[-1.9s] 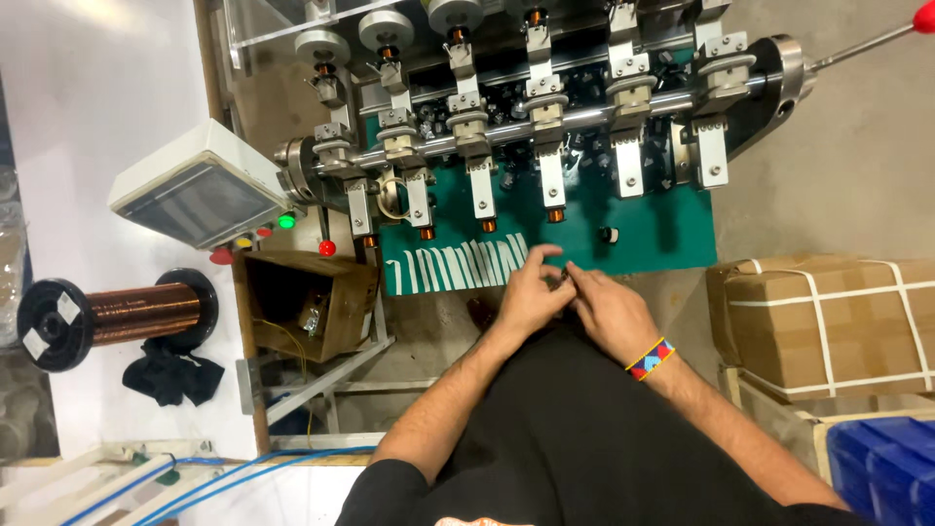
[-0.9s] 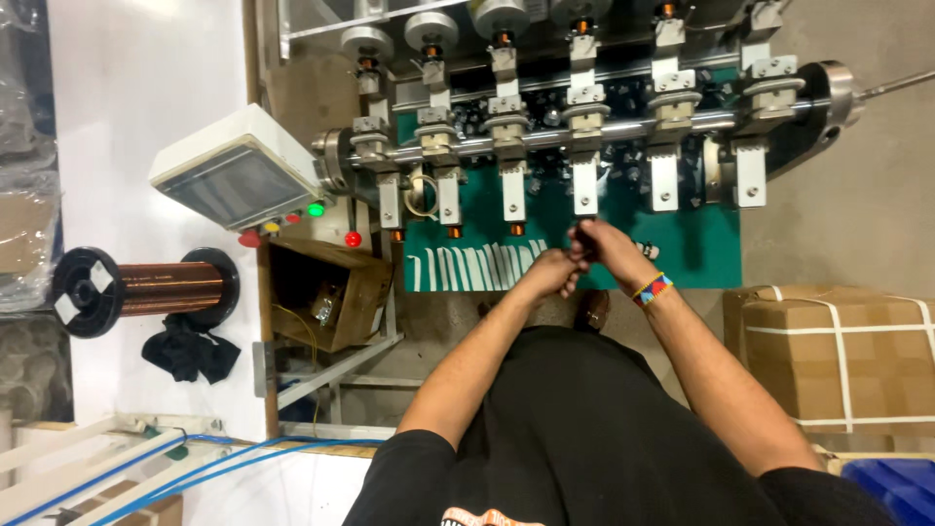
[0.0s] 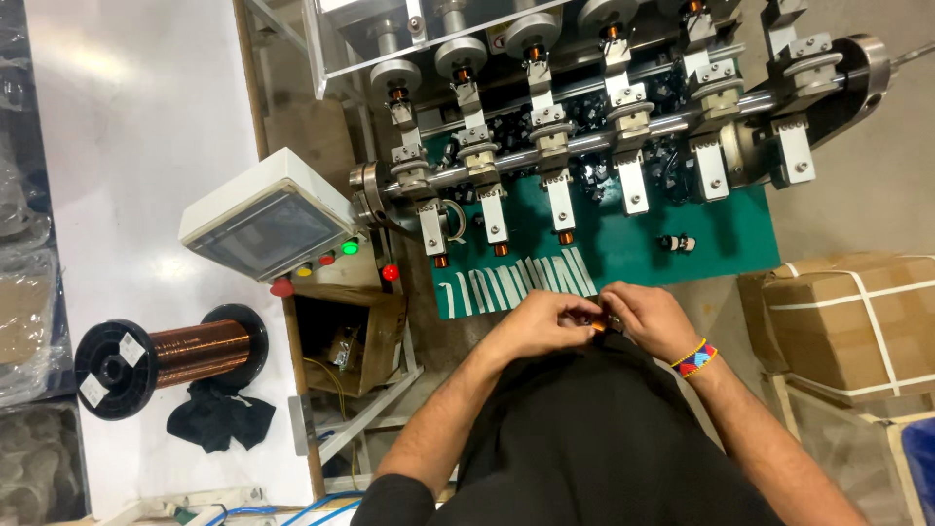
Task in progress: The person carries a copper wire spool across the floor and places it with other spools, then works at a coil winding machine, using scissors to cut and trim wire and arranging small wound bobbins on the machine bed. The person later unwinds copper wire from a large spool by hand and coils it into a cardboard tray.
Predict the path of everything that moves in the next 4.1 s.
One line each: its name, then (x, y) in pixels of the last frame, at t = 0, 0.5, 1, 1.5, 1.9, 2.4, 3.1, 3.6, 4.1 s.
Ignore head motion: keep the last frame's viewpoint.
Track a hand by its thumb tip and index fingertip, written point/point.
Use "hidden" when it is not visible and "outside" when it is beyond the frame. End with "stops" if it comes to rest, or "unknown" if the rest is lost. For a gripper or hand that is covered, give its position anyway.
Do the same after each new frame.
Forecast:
small wound bobbin: (599, 323) (590, 266) (547, 317) (545, 295) (545, 292) (573, 310) (643, 299) (688, 249) (697, 250)
small wound bobbin: (565, 237) (565, 237) (565, 237) (565, 237) (565, 237) (565, 237) (565, 237) (565, 237) (565, 262)
white tape strip: (584, 270) (584, 270) (584, 270) (562, 284) (571, 305) (580, 301) hidden hidden hidden
left hand: (588, 319)/(597, 299) (579, 283)/(572, 266) (551, 325)/(540, 305) (555, 312)/(550, 275) (560, 305)/(560, 279) (562, 304)/(577, 293) (640, 294)/(617, 274) (528, 234)/(522, 229) (564, 282)/(566, 275)
right hand: (607, 299)/(604, 300) (604, 304)/(604, 309) (560, 256)/(563, 255) (563, 300)/(564, 283) (582, 329)/(577, 333) (592, 291)/(592, 283) (646, 311)/(638, 293) (673, 257)/(681, 237) (567, 235)/(556, 254)

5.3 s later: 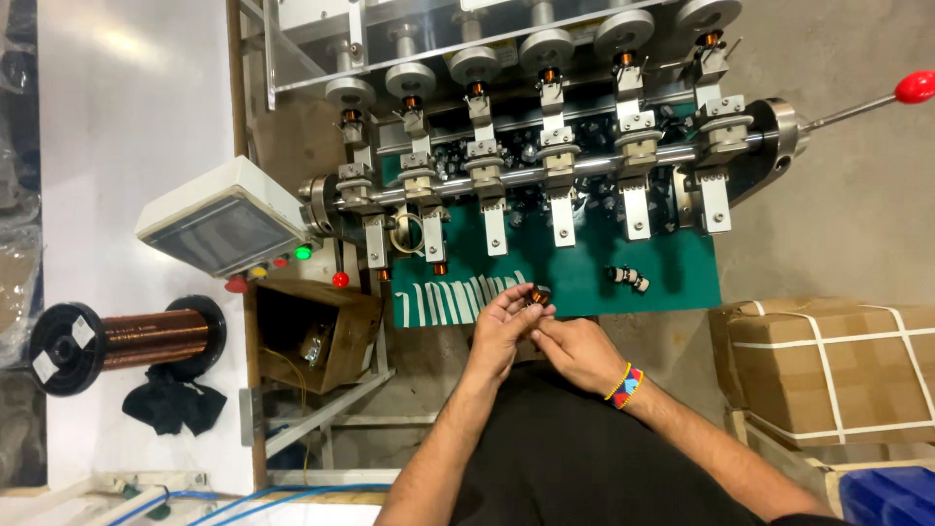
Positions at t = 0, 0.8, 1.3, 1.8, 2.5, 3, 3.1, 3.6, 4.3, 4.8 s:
small wound bobbin: (538, 295) (484, 316) (495, 311) (504, 324) (537, 317) (596, 302) (598, 295) (570, 279) stops
small wound bobbin: (440, 269) (440, 269) (440, 269) (440, 269) (440, 269) (440, 269) (431, 263) (455, 285) (484, 299) (529, 297)
white tape strip: (522, 278) (505, 296) (516, 334) (516, 317) hidden hidden hidden hidden hidden hidden
left hand: (528, 308)/(525, 288) (501, 327)/(492, 306) (504, 321)/(509, 294) (500, 316)/(513, 309) (551, 327)/(542, 303) (458, 260)/(439, 260) (449, 256)/(433, 249) (475, 294)/(477, 298) (488, 308)/(495, 283) (529, 313)/(528, 288)
right hand: (537, 335)/(540, 340) (512, 310)/(514, 305) (523, 321)/(531, 303) (527, 319)/(524, 311) (555, 322)/(548, 307) (594, 303)/(599, 297) (595, 293)/(604, 285) (464, 261)/(457, 272) (520, 310)/(511, 334) (536, 322)/(541, 331)

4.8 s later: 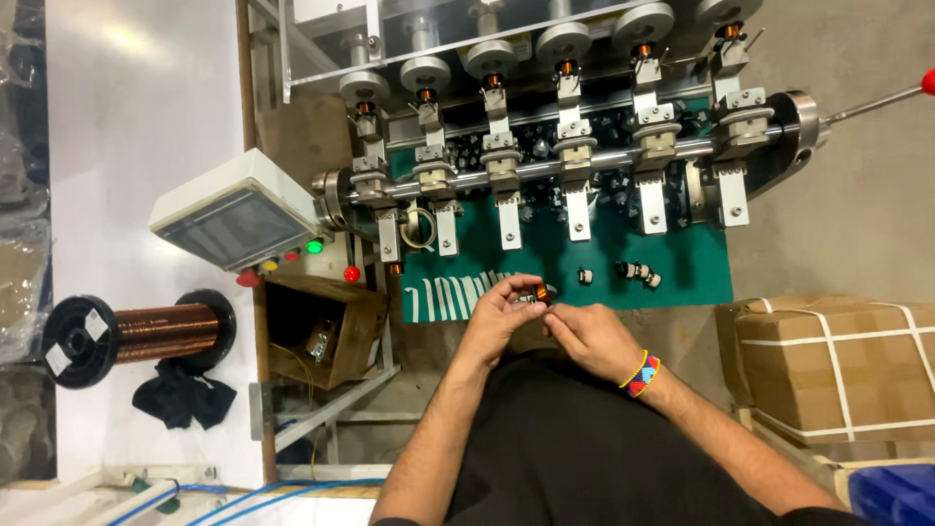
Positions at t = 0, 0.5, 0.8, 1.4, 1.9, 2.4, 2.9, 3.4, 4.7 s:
small wound bobbin: (542, 294) (482, 320) (474, 321) (487, 314) (505, 320) (558, 314) (559, 329) (596, 275) (602, 263)
small wound bobbin: (394, 267) (394, 267) (394, 267) (394, 267) (394, 267) (394, 267) (394, 267) (394, 267) (515, 338)
white tape strip: (513, 291) (513, 291) (509, 296) (486, 330) (500, 320) hidden hidden hidden hidden
left hand: (541, 310)/(539, 285) (490, 331)/(484, 312) (486, 331)/(479, 309) (500, 322)/(504, 296) (504, 319)/(520, 310) (559, 331)/(553, 275) (569, 331)/(548, 303) (386, 245)/(378, 237) (515, 336)/(527, 315)
right hand: (548, 319)/(553, 328) (527, 283)/(528, 265) (516, 279)/(518, 275) (516, 332)/(526, 311) (532, 316)/(531, 308) (571, 305)/(570, 300) (576, 340)/(563, 318) (586, 285)/(599, 277) (533, 308)/(536, 312)

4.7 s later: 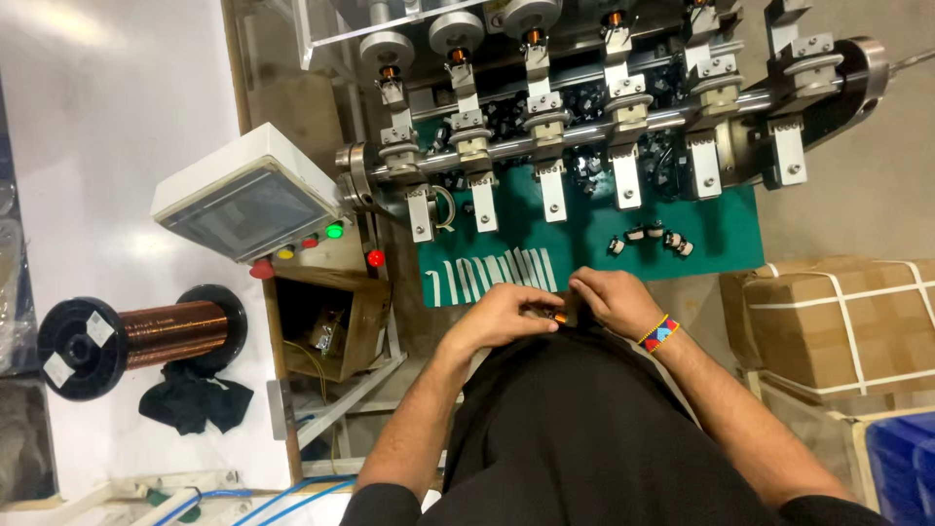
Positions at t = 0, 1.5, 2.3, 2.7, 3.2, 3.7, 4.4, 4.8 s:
small wound bobbin: (557, 316) (486, 295) (527, 277) (581, 285) (613, 280) (631, 288) (658, 247) (658, 247)
white tape strip: (548, 269) (548, 269) (547, 290) (581, 279) hidden hidden hidden hidden
left hand: (551, 314)/(561, 292) (499, 308)/(491, 285) (538, 290)/(537, 266) (556, 284)/(570, 274) (604, 300)/(591, 249) (617, 280)/(587, 250) (600, 218)/(596, 188) (568, 196)/(585, 188)
right hand: (571, 284)/(572, 288) (531, 277)/(532, 271) (557, 310)/(556, 314) (592, 278)/(590, 270) (615, 276)/(611, 268) (633, 293)/(635, 281) (641, 352)/(648, 349) (633, 356)/(636, 356)

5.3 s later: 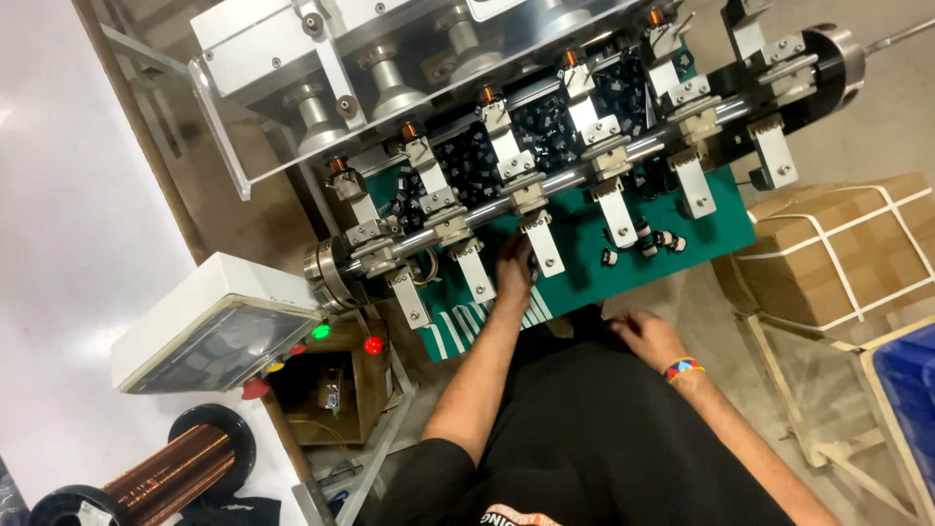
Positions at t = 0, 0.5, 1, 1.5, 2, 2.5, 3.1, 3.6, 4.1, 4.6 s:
empty black bobbin: hidden (600, 280) (696, 272) (753, 198) (765, 194) stops
empty black bobbin: hidden hidden hidden hidden (709, 255) (684, 224) stops
empty black bobbin: hidden hidden hidden hidden hidden hidden (633, 278) (618, 249) stops
empty black bobbin: hidden hidden hidden hidden hidden hidden hidden hidden (564, 301) (548, 273)
left hand: (532, 234)/(535, 221) (545, 267)/(566, 273) (643, 261)/(648, 275) (638, 283)/(626, 263) (649, 269)/(640, 246) (589, 277)/(601, 285) (583, 271)/(586, 268) (575, 310)/(560, 305) (544, 305)/(522, 294) (509, 330)/(500, 313)
right hand: (612, 323)/(615, 315) (582, 285)/(578, 263) (655, 283)/(651, 263) (711, 202)/(701, 197) (679, 242)/(655, 242) (651, 227)/(641, 215) (611, 276)/(603, 259) (600, 231)/(592, 232) (556, 296)/(550, 284) (550, 262)/(541, 263)

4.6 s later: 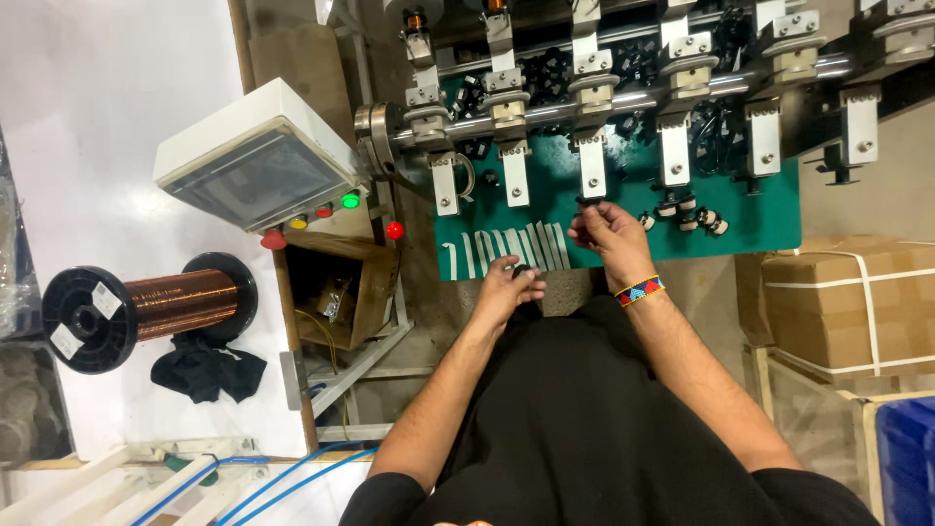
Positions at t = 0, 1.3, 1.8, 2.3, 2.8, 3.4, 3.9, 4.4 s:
empty black bobbin: (522, 272) (515, 215) stops
empty black bobbin: hidden (583, 219) (482, 260) (455, 228) (448, 226) stops
bunch of taped bobbins: hidden hidden hidden hidden hidden (679, 217) (644, 213) (650, 198)
left hand: (528, 271)/(523, 255) (504, 280)/(510, 285) (482, 279)/(486, 244) (471, 253)/(447, 221) (456, 228)/(465, 220) (479, 328)/(473, 327) (502, 378)/(502, 388) (522, 411)/(517, 421)
right hand: (590, 209)/(580, 211) (570, 217)/(590, 196) (492, 271)/(494, 256) (479, 232)/(477, 227) (466, 225)/(465, 222) (652, 210)/(690, 175) (636, 230)/(633, 198) (637, 206)/(638, 181)

